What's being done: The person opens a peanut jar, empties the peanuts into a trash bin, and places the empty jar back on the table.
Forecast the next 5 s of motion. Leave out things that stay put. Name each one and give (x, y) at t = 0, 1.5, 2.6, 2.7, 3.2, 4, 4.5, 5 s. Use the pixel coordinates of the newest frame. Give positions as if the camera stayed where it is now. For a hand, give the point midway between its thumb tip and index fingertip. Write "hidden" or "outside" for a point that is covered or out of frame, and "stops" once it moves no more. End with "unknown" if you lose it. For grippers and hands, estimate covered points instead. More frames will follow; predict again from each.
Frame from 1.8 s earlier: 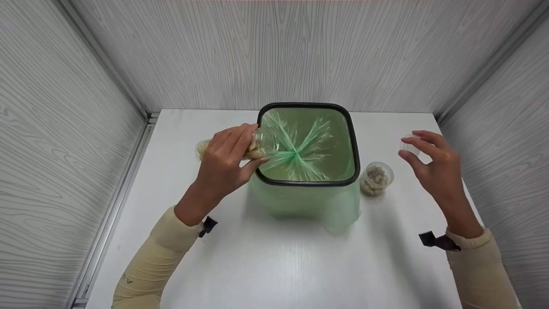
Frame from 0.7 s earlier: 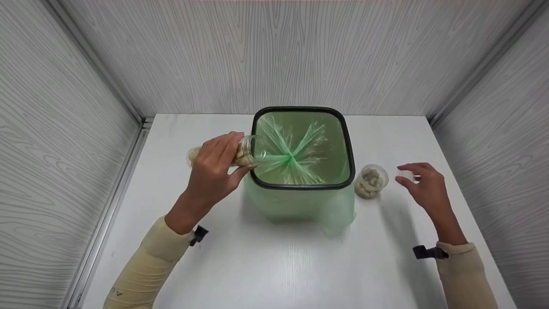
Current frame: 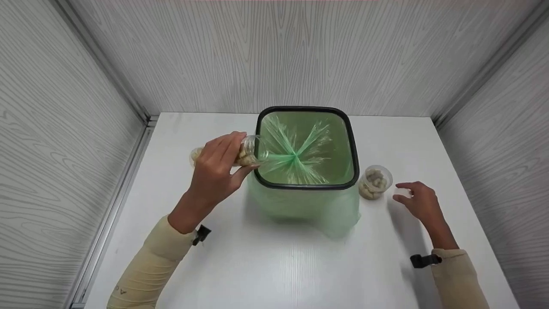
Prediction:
small round translucent lid: (402, 192) (399, 205) stops
right hand: (391, 187) (389, 198) (397, 182) (397, 180) (395, 172) (385, 160) (372, 157) (358, 152)

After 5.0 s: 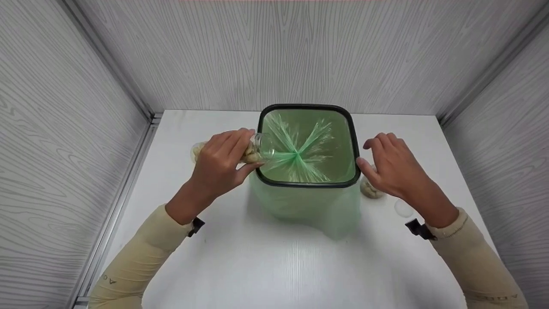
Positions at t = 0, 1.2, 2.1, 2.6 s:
tall clear plastic jar: (232, 149) (232, 140) (229, 130) (227, 126)
left hand: (254, 145) (257, 135) (255, 125) (253, 122)

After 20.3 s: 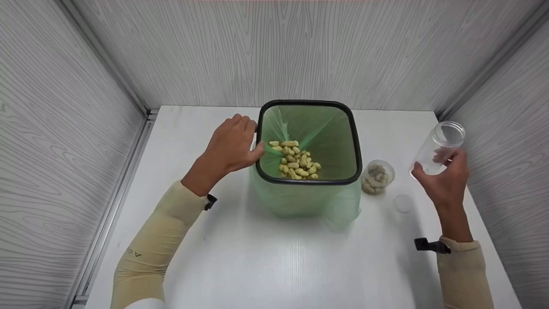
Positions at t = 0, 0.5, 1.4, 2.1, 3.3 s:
tall clear plastic jar: (436, 150) (438, 156) (430, 163) stops
right hand: (427, 156) (424, 157) (421, 160) (421, 165) (408, 179)

